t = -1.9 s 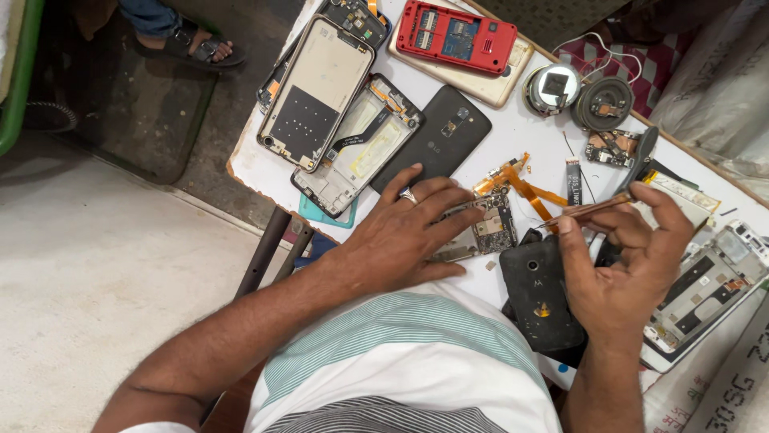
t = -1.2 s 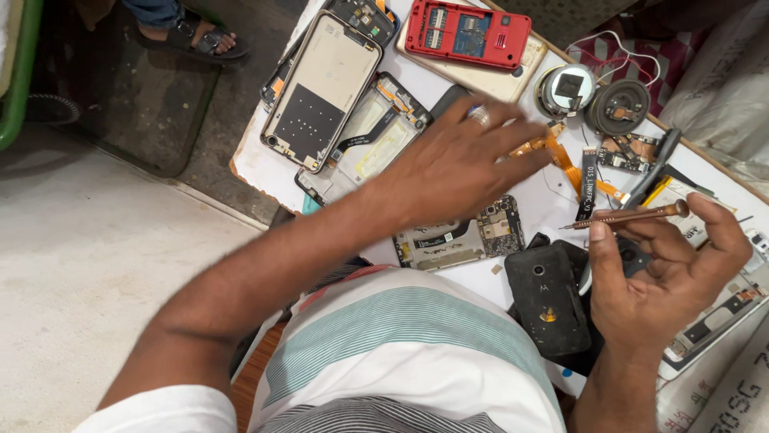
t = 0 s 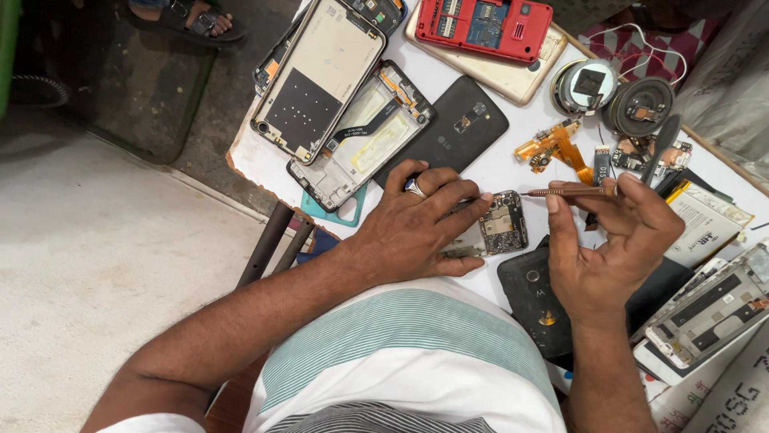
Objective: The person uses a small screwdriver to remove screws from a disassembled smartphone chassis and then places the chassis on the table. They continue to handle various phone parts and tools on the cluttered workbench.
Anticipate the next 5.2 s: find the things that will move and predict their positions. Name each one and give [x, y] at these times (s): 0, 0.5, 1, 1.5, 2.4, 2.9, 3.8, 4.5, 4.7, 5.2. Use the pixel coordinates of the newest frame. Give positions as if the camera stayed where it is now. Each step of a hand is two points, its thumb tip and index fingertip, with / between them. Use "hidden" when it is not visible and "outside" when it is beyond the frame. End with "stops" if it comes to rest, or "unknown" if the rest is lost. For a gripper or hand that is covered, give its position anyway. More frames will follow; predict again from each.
copper precision screwdriver: [571, 192] [564, 197] [560, 197] [551, 196] [540, 196] [553, 192] [559, 193] [551, 193] [562, 192] [596, 246]
right hand: [559, 204]/[624, 191] [553, 198]/[613, 192] [545, 200]/[604, 194] [530, 194]/[580, 181] [529, 203]/[566, 191] [531, 196]/[588, 176] [534, 196]/[596, 173] [530, 202]/[580, 178] [536, 199]/[592, 180] [587, 274]/[575, 253]

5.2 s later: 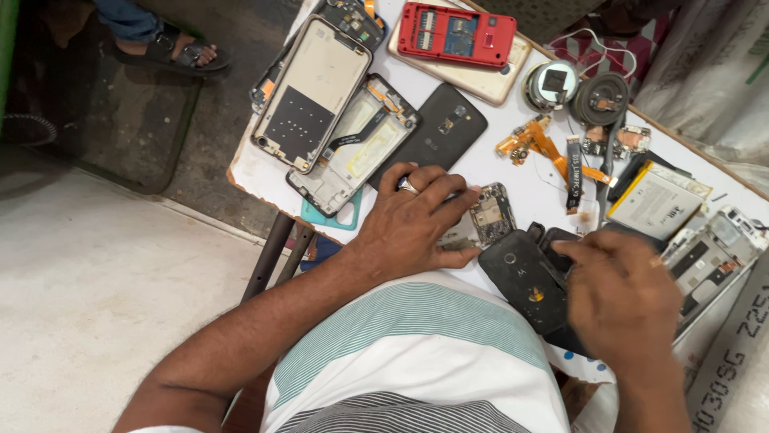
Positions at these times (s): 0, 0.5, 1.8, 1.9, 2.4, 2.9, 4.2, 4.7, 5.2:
copper precision screwdriver: [583, 231] [575, 263] [612, 199] [584, 181] [557, 174] [556, 173] [542, 176] [538, 177] [531, 180]
black Motorola back cover: [525, 281] [525, 285] hidden hidden [630, 261] stops
right hand: [576, 258]/[564, 240] [518, 298]/[551, 282] [580, 217]/[675, 181] [557, 188]/[630, 151] [534, 181]/[585, 153] [535, 179]/[585, 153] [522, 180]/[568, 146] [515, 186]/[563, 148] [508, 191]/[552, 156]

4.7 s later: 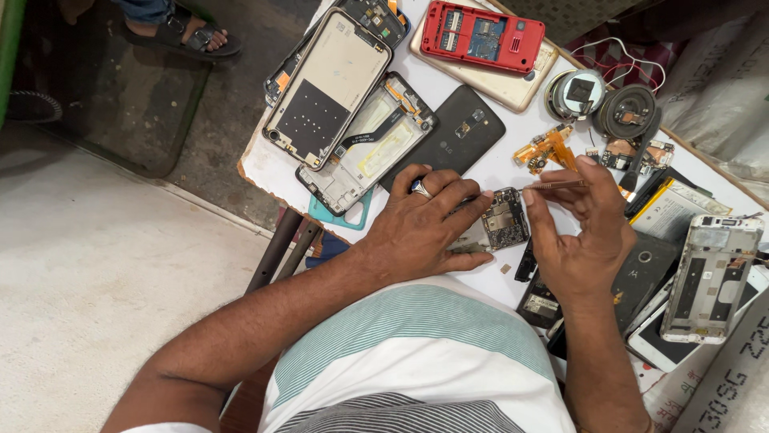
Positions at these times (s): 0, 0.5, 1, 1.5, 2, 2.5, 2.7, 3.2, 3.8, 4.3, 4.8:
copper precision screwdriver: [556, 185] [549, 189] [558, 184] [560, 183] [569, 180] [604, 195] [618, 197] [624, 241] [602, 222] [608, 219] [598, 220]
phone chassis with circuit board: [483, 226] [480, 227] [482, 227] [482, 227] [481, 227] [501, 229] [500, 243] [514, 223] [504, 218] stops
left hand: [486, 265]/[485, 199] [485, 265]/[484, 199] [485, 263]/[483, 200] [485, 263]/[483, 199] [483, 261]/[484, 198] [524, 236]/[527, 197] [529, 217]/[531, 201] [529, 245]/[540, 194] [523, 243]/[525, 177] stops
right hand: [531, 193]/[584, 158] [525, 198]/[573, 165] [531, 190]/[587, 155] [535, 189]/[588, 156] [548, 187]/[607, 162] [575, 202]/[647, 173] [588, 205]/[662, 179] [595, 244]/[654, 220] [580, 226]/[632, 202] [589, 221]/[638, 201] [582, 224]/[631, 200]

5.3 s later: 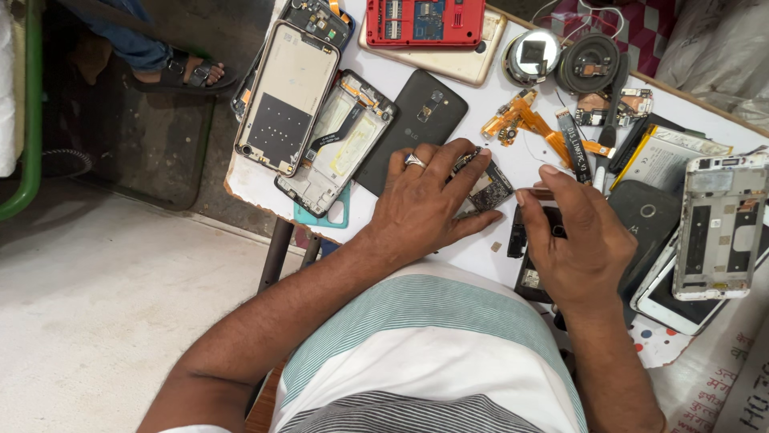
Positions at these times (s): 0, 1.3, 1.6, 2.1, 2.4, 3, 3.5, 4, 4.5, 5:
left hand: [495, 221]/[483, 158] [493, 223]/[481, 160] [493, 223]/[484, 160] [495, 225]/[484, 161] [495, 224]/[484, 160] [495, 224]/[485, 161] [494, 223]/[482, 162] [492, 223]/[483, 161] [486, 244]/[485, 171] [473, 226]/[469, 174]
right hand: [521, 196]/[548, 169] [531, 185]/[580, 164] [523, 194]/[575, 171] [520, 202]/[568, 183] [530, 197]/[574, 186] [528, 198]/[571, 178] [530, 201]/[579, 185] [518, 203]/[552, 203] [523, 199]/[570, 182] [527, 188]/[570, 181]

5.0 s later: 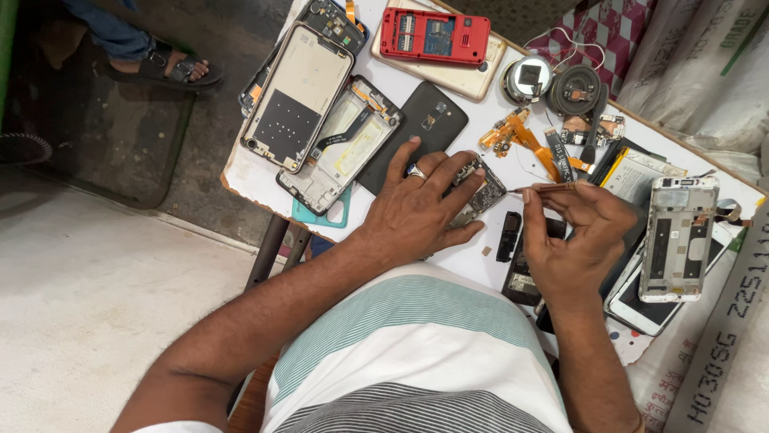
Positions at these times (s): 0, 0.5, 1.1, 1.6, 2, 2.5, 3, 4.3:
copper precision screwdriver: [547, 188] [541, 187] [539, 189] [565, 182] [583, 178] [608, 192] [600, 198] [545, 155]
phone chassis with circuit board: [466, 203] [465, 203] [465, 201] [466, 202] [474, 201] [464, 214] [460, 214] [467, 220]
left hand: [478, 227]/[477, 178] [476, 230]/[476, 177] [477, 229]/[476, 176] [476, 228]/[477, 178] [492, 231]/[493, 163] [467, 197]/[493, 152] [474, 206]/[485, 162] [475, 167]/[514, 147]
right hand: [533, 192]/[579, 187] [525, 194]/[574, 187] [529, 200]/[575, 198] [548, 184]/[604, 184] [561, 178]/[608, 154] [592, 188]/[649, 166] [581, 194]/[594, 179] [518, 190]/[521, 180]

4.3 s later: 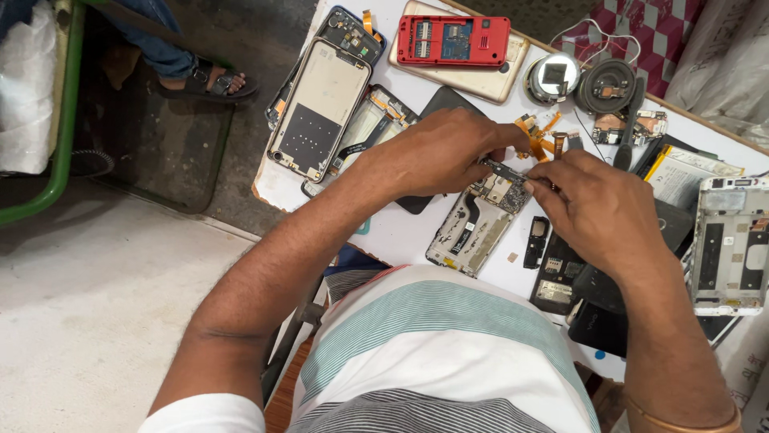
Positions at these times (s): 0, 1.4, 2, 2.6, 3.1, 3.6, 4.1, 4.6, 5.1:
copper precision screwdriver: [559, 150] [683, 193] [597, 226] [635, 227] [647, 239] [624, 240] [599, 248] [601, 271] [594, 276]
phone chassis with circuit board: [479, 220] [469, 232] [480, 220] [548, 198] stops
small black plastic cover strip: [505, 171] [555, 174] [552, 158] stops
left hand: [485, 165]/[526, 143] [542, 197]/[535, 177] [487, 222]/[468, 165] [512, 199]/[510, 164] [530, 188]/[526, 182] [534, 238]/[540, 228] [536, 261]/[544, 249] [447, 259]/[441, 193] [529, 265]/[570, 231]
right hand: [531, 188]/[535, 177] [664, 196]/[667, 175] [571, 243]/[564, 227] [621, 226]/[615, 205] [639, 242]/[640, 215] [638, 243]/[658, 222] [587, 253]/[605, 227] [613, 265]/[631, 210] [605, 273]/[598, 215]

